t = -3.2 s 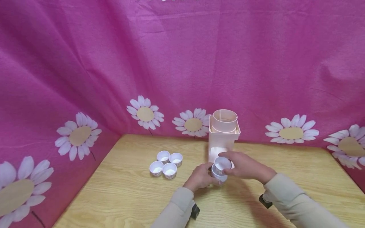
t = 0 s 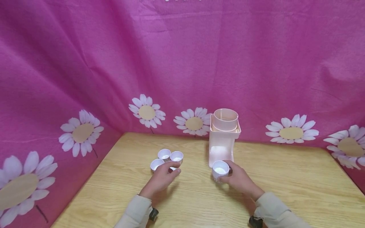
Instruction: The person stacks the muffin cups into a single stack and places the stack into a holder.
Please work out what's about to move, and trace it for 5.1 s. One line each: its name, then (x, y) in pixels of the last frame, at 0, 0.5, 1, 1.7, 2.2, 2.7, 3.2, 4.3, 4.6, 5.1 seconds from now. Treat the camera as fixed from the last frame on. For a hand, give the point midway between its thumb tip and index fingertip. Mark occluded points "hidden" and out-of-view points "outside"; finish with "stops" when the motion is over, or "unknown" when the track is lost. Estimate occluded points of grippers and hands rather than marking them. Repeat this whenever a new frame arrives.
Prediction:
white paper muffin cup: (156, 165) (156, 165) (156, 165) (157, 166) (154, 165) (153, 158) (174, 157) (207, 160) (212, 162) (220, 165)
left hand: (183, 164) (175, 161) (159, 159) (163, 164) (161, 162) (161, 156) (180, 154) (212, 158) (216, 159) (224, 163)

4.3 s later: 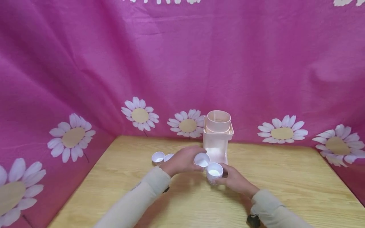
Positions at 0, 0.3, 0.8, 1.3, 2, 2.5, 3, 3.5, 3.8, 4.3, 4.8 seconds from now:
white paper muffin cup: (201, 161) (206, 164) (214, 166) (216, 168) stops
left hand: (206, 159) (210, 161) (218, 164) (219, 166) (218, 166) (218, 167) (218, 168) (207, 164) (195, 159) (176, 150) (163, 152)

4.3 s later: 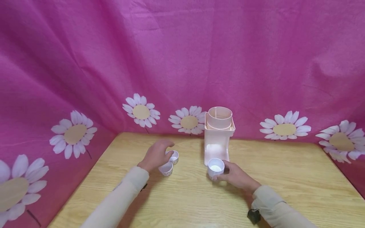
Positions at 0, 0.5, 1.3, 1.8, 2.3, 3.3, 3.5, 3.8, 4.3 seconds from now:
white paper muffin cup: (160, 155) (160, 155) (160, 154) (159, 154) (160, 152) (167, 145) (174, 145) (183, 149) (202, 155)
left hand: (177, 147) (164, 149) (163, 153) (164, 152) (165, 151) (173, 143) (180, 144) (190, 147) (207, 154)

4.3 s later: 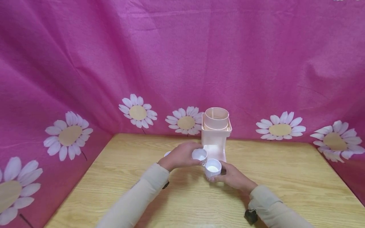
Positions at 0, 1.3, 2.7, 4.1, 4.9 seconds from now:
white paper muffin cup: (199, 156) (211, 162) (213, 167) stops
left hand: (204, 154) (214, 159) (205, 155) (167, 169) (167, 170)

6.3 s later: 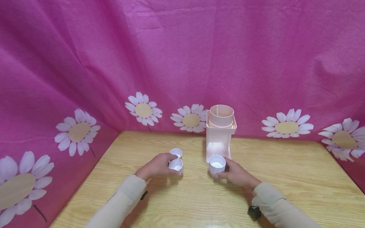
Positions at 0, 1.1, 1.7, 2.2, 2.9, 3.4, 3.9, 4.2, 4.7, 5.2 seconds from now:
white paper muffin cup: (176, 167) (196, 158) (206, 153) (219, 154) (219, 159) (218, 161) stops
left hand: (182, 166) (200, 157) (210, 153) (220, 154) (219, 159) (220, 160) (215, 155) (206, 153) (193, 150) (182, 149)

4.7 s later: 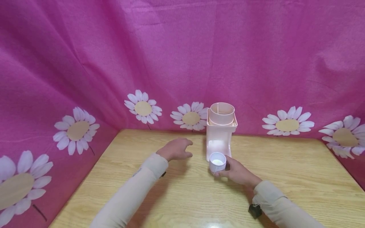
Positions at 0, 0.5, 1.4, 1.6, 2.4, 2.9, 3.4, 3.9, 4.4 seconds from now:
white paper muffin cup: (175, 151) (175, 151) (176, 153) (177, 153) (178, 154) (180, 153) (187, 151) (197, 151) (202, 146)
left hand: (194, 148) (182, 147) (180, 152) (181, 152) (182, 152) (185, 152) (191, 151) (201, 151) (207, 146)

